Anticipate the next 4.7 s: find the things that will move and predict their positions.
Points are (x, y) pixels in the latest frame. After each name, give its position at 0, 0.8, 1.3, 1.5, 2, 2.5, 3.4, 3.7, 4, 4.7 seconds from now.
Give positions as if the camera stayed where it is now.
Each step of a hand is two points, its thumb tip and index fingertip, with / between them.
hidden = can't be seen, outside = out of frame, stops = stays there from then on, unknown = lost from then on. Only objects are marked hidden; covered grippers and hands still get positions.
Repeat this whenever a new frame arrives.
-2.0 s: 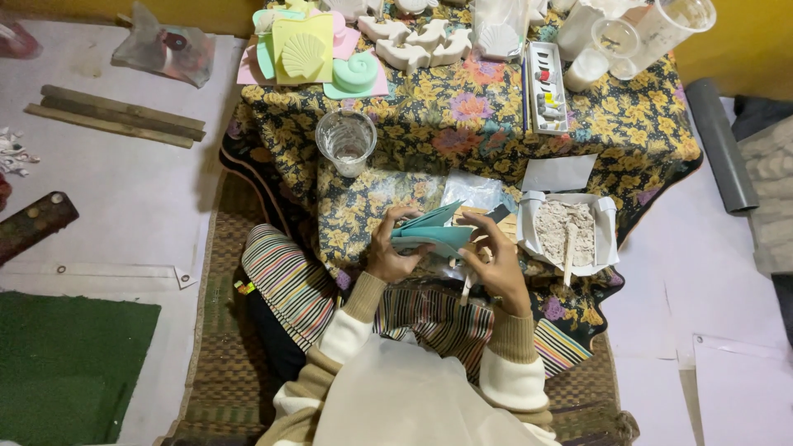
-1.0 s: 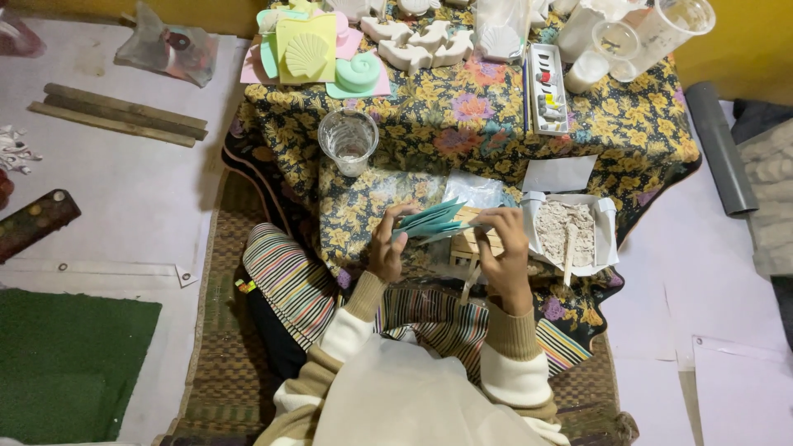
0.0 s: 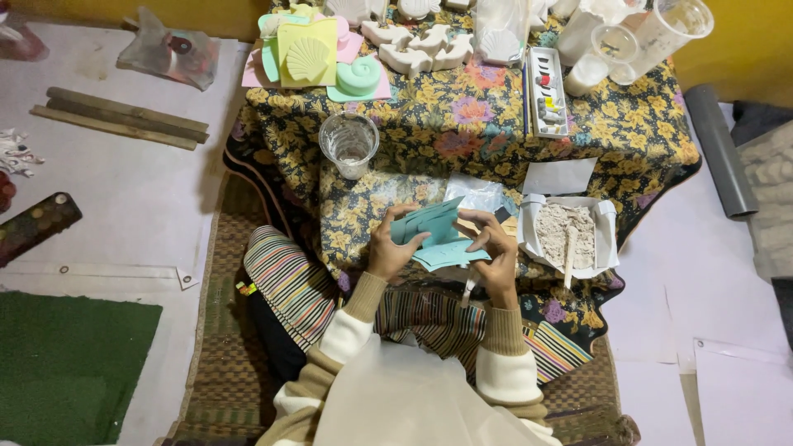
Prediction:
stack of teal paper sheets: (439, 234) (439, 219) (432, 221) (431, 221) (478, 212) (582, 169) (600, 176) (599, 173) stops
left hand: (429, 234)/(412, 208) (421, 223)/(409, 225) (422, 227)/(414, 222) (414, 228)/(401, 224) (433, 245)/(387, 196) (431, 230)/(415, 200) (431, 229)/(424, 215) (430, 229)/(425, 219) stops
right hand: (466, 260)/(466, 255) (464, 222)/(464, 203) (458, 215)/(445, 203) (472, 219)/(462, 191) (473, 220)/(478, 209) (589, 178)/(595, 158) (609, 190)/(612, 172) (606, 183)/(622, 161) (598, 170)/(635, 149) (502, 226)/(505, 206)

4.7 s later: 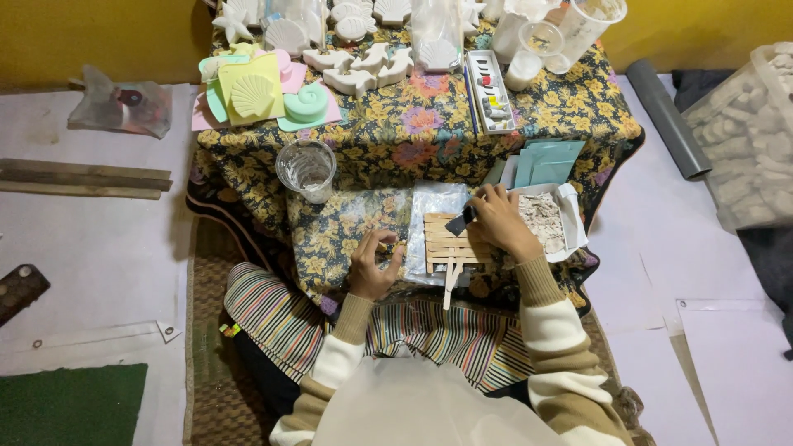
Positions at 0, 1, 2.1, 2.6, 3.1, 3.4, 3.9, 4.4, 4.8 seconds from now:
small black sandpaper piece: (461, 222) (515, 174) (495, 175) (495, 175) (495, 175) (495, 175) (495, 175) hidden hidden
wooden popsicle-stick easel: (455, 242) (455, 242) (450, 239) (451, 240) (436, 229) (419, 221) (403, 202) stops
black sandpaper sheet with green back: hidden hidden hidden hidden (443, 251) (443, 251) (440, 239) (504, 166) (503, 165)
left hand: (400, 245)/(396, 238) (401, 246)/(397, 240) (409, 249)/(406, 242) (428, 275)/(423, 254) (408, 248)/(412, 245) (387, 237)/(390, 233) stops
right hand: (473, 228)/(471, 208) (512, 176)/(512, 175) (467, 271)/(461, 249) (476, 263)/(464, 247) (460, 239)/(457, 230) (454, 251)/(462, 240) (451, 265)/(447, 261) (527, 151)/(521, 152) (515, 148)/(513, 148)

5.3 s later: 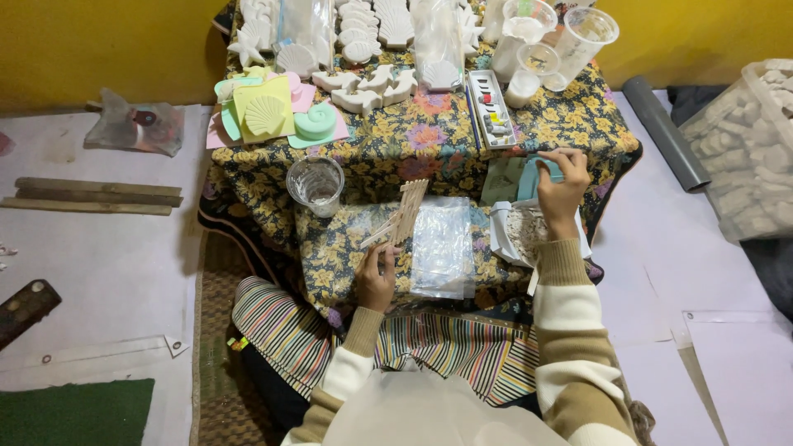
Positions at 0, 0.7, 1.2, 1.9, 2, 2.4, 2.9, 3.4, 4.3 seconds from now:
wooden popsicle-stick easel: (406, 212) (413, 221) (434, 240) (526, 181) (527, 181) (538, 182) (529, 178) stops
flat clear plastic bags: (441, 247) (441, 247) (441, 247) (441, 247) (441, 247) (441, 247) (441, 247) (434, 248) (445, 230)
left hand: (388, 248)/(393, 244) (388, 249)/(391, 246) (395, 260)/(390, 249) (408, 258)/(397, 240) (408, 258)/(397, 241) (408, 258)/(399, 243) (406, 258)/(407, 255) stops
right hand: (537, 158)/(539, 154) (457, 258)/(455, 243) (467, 236)/(459, 234) (551, 161)/(554, 155) (555, 162)/(556, 157) (559, 168)/(565, 162) (481, 247)/(483, 235) (440, 256)/(460, 226) (461, 235)/(457, 218)

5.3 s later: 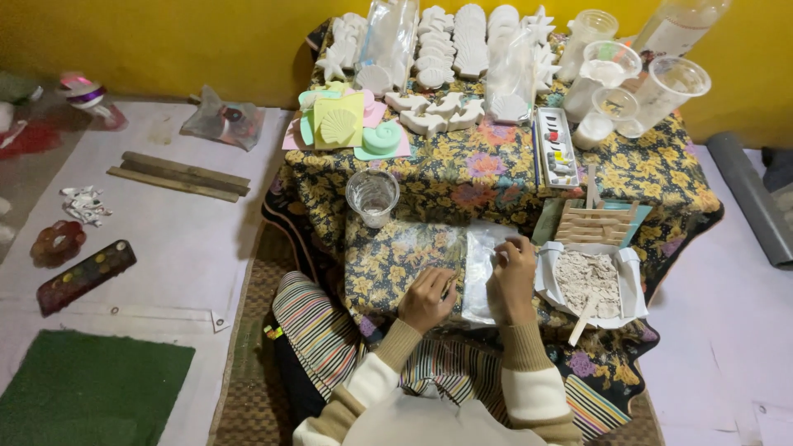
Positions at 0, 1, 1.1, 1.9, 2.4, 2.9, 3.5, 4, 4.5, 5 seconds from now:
flat clear plastic bags: (488, 271) (485, 276) (486, 283) (489, 267) (485, 266) (488, 262) (718, 157) (656, 165) (657, 156) (635, 173)
clear plastic cup with residue: (373, 197) (462, 250) (473, 253) (437, 238) (433, 243) stops
left hand: (456, 281)/(457, 276) (484, 274)/(457, 237) (488, 275)/(462, 241) (443, 262)/(416, 232) (447, 264)/(410, 229) (450, 276)/(403, 232) (449, 274)/(404, 240) (444, 269)/(408, 240) (442, 271)/(406, 241) (449, 269)/(410, 240)
right hand: (496, 251)/(496, 248) (500, 260)/(496, 242) (507, 261)/(506, 240) (497, 257)/(490, 246) (489, 263)/(516, 235) (491, 261)/(507, 244) (687, 178)/(718, 159) (626, 173)/(685, 167) (652, 153)/(691, 145) (580, 79)/(622, 31)

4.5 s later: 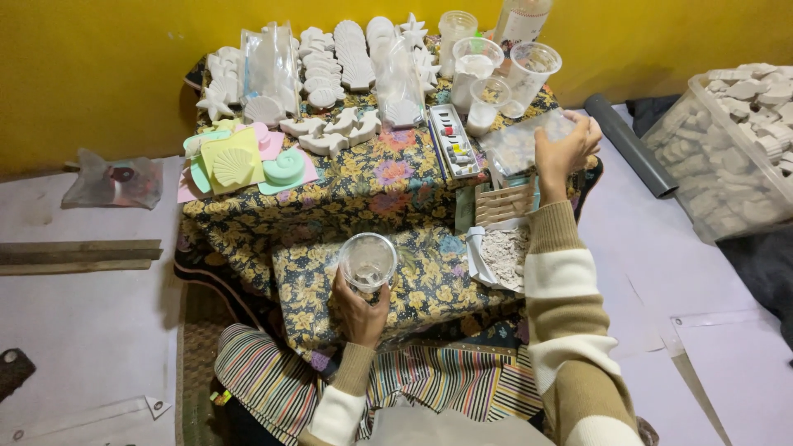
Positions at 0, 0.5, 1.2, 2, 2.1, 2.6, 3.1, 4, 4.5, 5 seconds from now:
flat clear plastic bags: (528, 142) (530, 162) stops
clear plastic cup with residue: (368, 263) (374, 262) (378, 262) (393, 272) (394, 275) (386, 272) stops
plastic cup of white powder: (473, 71) (473, 71) (470, 71) (397, 188) (399, 209) (420, 248) (425, 260) stops
small clear plastic spoon: hidden hidden hidden hidden hidden hidden (438, 272) (437, 262) (444, 255) (447, 257)
left hand: (384, 286)/(340, 267) (390, 282)/(345, 264) (394, 282)/(349, 264) (405, 298)/(369, 268) (407, 304)/(372, 271) (396, 299)/(362, 275) (399, 301)/(357, 271) (395, 303)/(364, 277) stops
right hand: (538, 132)/(565, 119) (458, 80)/(482, 31) (457, 75)/(476, 33) (423, 200)/(380, 154) (427, 225)/(380, 179) (418, 285)/(417, 225) (447, 300)/(437, 284) (444, 269)/(441, 267) (456, 253)/(457, 257) (473, 245)/(467, 254)

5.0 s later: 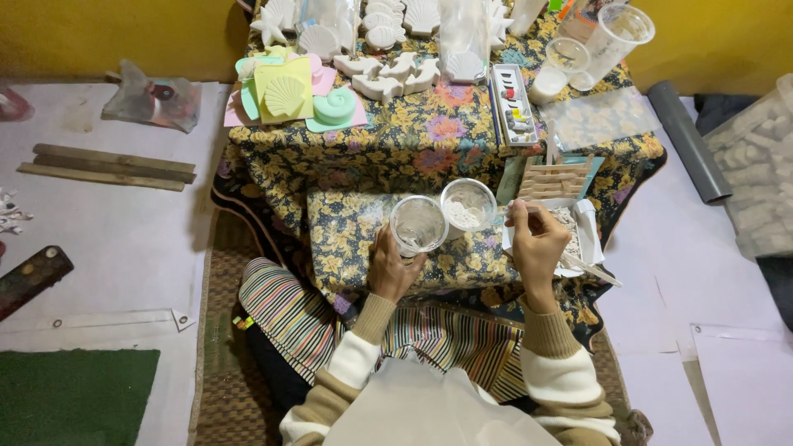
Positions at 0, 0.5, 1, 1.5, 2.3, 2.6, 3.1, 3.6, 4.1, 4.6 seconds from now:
small clear plastic spoon: (488, 209) (492, 214) (496, 205) (430, 242) (475, 217) (482, 215) (491, 216) stops
right hand: (517, 201)/(509, 209) (525, 198)/(518, 206) (549, 193)/(538, 201) (446, 246)/(439, 251) (493, 218)/(482, 221) (505, 214)/(496, 218) (523, 205)/(513, 216) (540, 204)/(529, 210) stops

